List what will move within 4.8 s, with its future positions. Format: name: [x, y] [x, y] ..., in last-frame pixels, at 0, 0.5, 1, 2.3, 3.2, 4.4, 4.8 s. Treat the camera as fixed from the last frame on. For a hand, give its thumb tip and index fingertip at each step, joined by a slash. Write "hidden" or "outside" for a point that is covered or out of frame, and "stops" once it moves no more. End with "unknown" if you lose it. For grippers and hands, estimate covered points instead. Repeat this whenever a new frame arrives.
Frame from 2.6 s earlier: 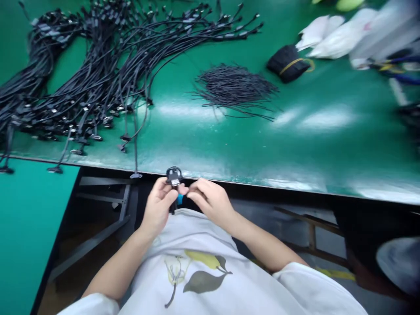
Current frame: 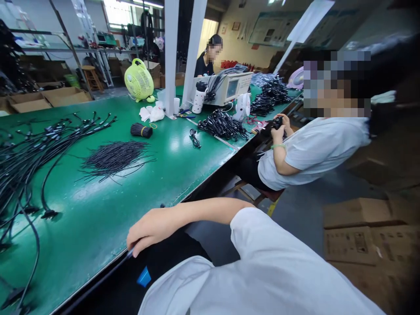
black cable with connectors: [108, 274] [111, 300] [108, 307] [94, 295] [99, 266] outside [90, 294]
right hand: [132, 256]/[133, 250] outside/[111, 297] [101, 299]/[112, 299] [109, 252]/[115, 273] [119, 163]/[119, 163] [112, 314]/[115, 306] [109, 292]/[118, 291]

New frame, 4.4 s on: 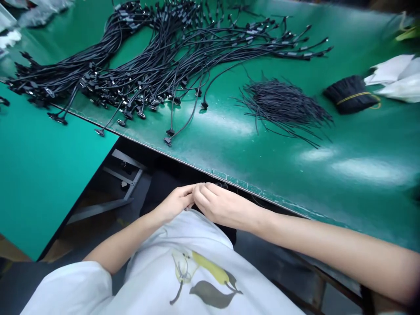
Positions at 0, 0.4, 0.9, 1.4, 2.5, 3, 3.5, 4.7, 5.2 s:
black cable with connectors: [205, 192] [209, 179] [212, 184] [201, 186] [282, 180] outside hidden hidden hidden
black cable with connectors: [196, 98] [196, 98] [196, 98] [196, 98] [196, 98] [196, 98] [197, 95] [253, 108] [245, 82]
left hand: [202, 193]/[205, 190] [202, 193]/[204, 176] [204, 201]/[213, 209] [201, 194]/[202, 181] [240, 226]/[262, 221] unknown
right hand: [202, 201]/[199, 196] [206, 188]/[205, 193] [214, 185]/[214, 195] [208, 186]/[206, 194] [295, 172]/[265, 179] outside/[413, 178] [317, 145]/[304, 147] [289, 9]/[265, 25] outside/[259, 13]

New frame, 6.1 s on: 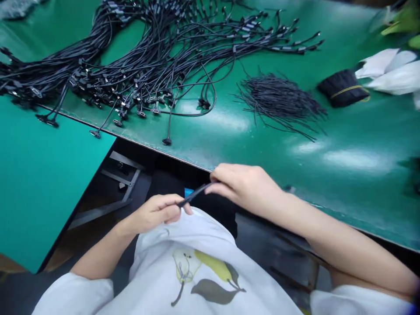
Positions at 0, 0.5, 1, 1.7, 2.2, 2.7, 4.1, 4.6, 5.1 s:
black cable with connectors: [199, 191] [184, 181] [190, 181] [198, 187] [208, 204] [206, 192] [221, 178] [216, 173] [211, 167]
black twist tie: hidden hidden hidden hidden hidden hidden hidden [321, 125] [204, 167]
left hand: [178, 205]/[187, 210] [168, 183]/[174, 180] [187, 190]/[189, 203] [197, 195]/[197, 204] [207, 212]/[211, 223] [205, 199]/[203, 210] [215, 184]/[209, 197] [215, 175]/[213, 184] [208, 172]/[211, 176]
right hand: [209, 184]/[216, 183] [218, 207]/[219, 212] [200, 179]/[200, 174] [204, 177]/[202, 183] [211, 167]/[201, 180] [238, 166]/[211, 171] [294, 148]/[283, 144] [317, 136]/[307, 136] [217, 179]/[211, 177]

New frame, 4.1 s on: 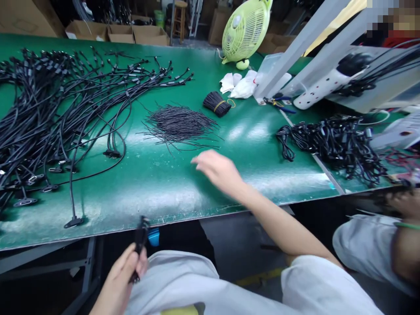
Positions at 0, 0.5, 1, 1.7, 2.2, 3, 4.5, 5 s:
black cable with connectors: [139, 247] [133, 241] [131, 232] [120, 271] [131, 263] [125, 254] [116, 245] [238, 160]
black twist tie: hidden [206, 145] [124, 237] hidden hidden hidden hidden hidden
left hand: [142, 250]/[146, 265] [135, 243]/[142, 249] [125, 245]/[137, 241] [112, 282]/[131, 277] [127, 273]/[135, 276] [121, 273]/[133, 277] [124, 245]/[124, 237] unknown
right hand: [196, 173]/[190, 171] [208, 155]/[205, 155] [140, 245]/[137, 242] [120, 305]/[112, 299] [131, 283]/[140, 266] [125, 243]/[136, 253] [130, 261]/[133, 236] [240, 170]/[238, 162]

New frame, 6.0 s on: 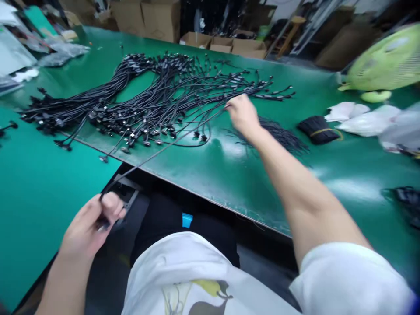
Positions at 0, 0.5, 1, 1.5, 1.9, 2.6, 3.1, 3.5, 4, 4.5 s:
black cable with connectors: [180, 138] [145, 140] [188, 200] [176, 204] [185, 201] [194, 229] [199, 230] [198, 224] [197, 228] [196, 198]
left hand: [104, 197]/[110, 208] [134, 186]/[145, 189] [158, 229]/[169, 239] [185, 214]/[195, 213] [186, 208]/[191, 223] [201, 238]/[198, 243] [211, 237]/[211, 248] [205, 226]/[198, 242] [207, 227]/[201, 235] [215, 192]/[210, 203]
right hand: [228, 103]/[223, 110] [236, 154]/[223, 148] [233, 185]/[230, 180] [196, 244]/[204, 246] [203, 197]/[197, 202] [209, 205]/[199, 216] [219, 188]/[202, 207] [212, 229]/[196, 224] [212, 230]/[216, 232] [304, 143]/[300, 141]

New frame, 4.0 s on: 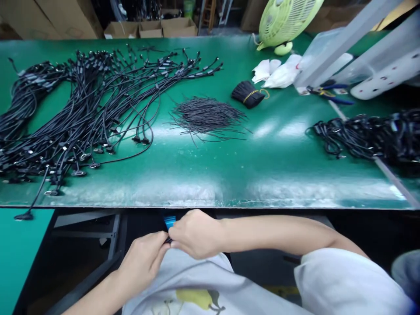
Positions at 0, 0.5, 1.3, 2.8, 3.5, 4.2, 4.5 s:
black cable with connectors: [168, 240] [161, 204] [164, 210] [169, 213] [159, 205] [156, 225] [160, 225]
left hand: [166, 242]/[163, 252] [157, 204]/[161, 216] [158, 214]/[167, 213] [164, 220]/[175, 214] [150, 215]/[160, 203] [158, 236]/[163, 228] [161, 234]/[154, 211]
right hand: [170, 243]/[179, 240] [229, 116]/[227, 114] [184, 199]/[181, 201] [163, 233]/[160, 232] [158, 212]/[158, 218] [157, 229]/[161, 235] [160, 240]/[170, 248]

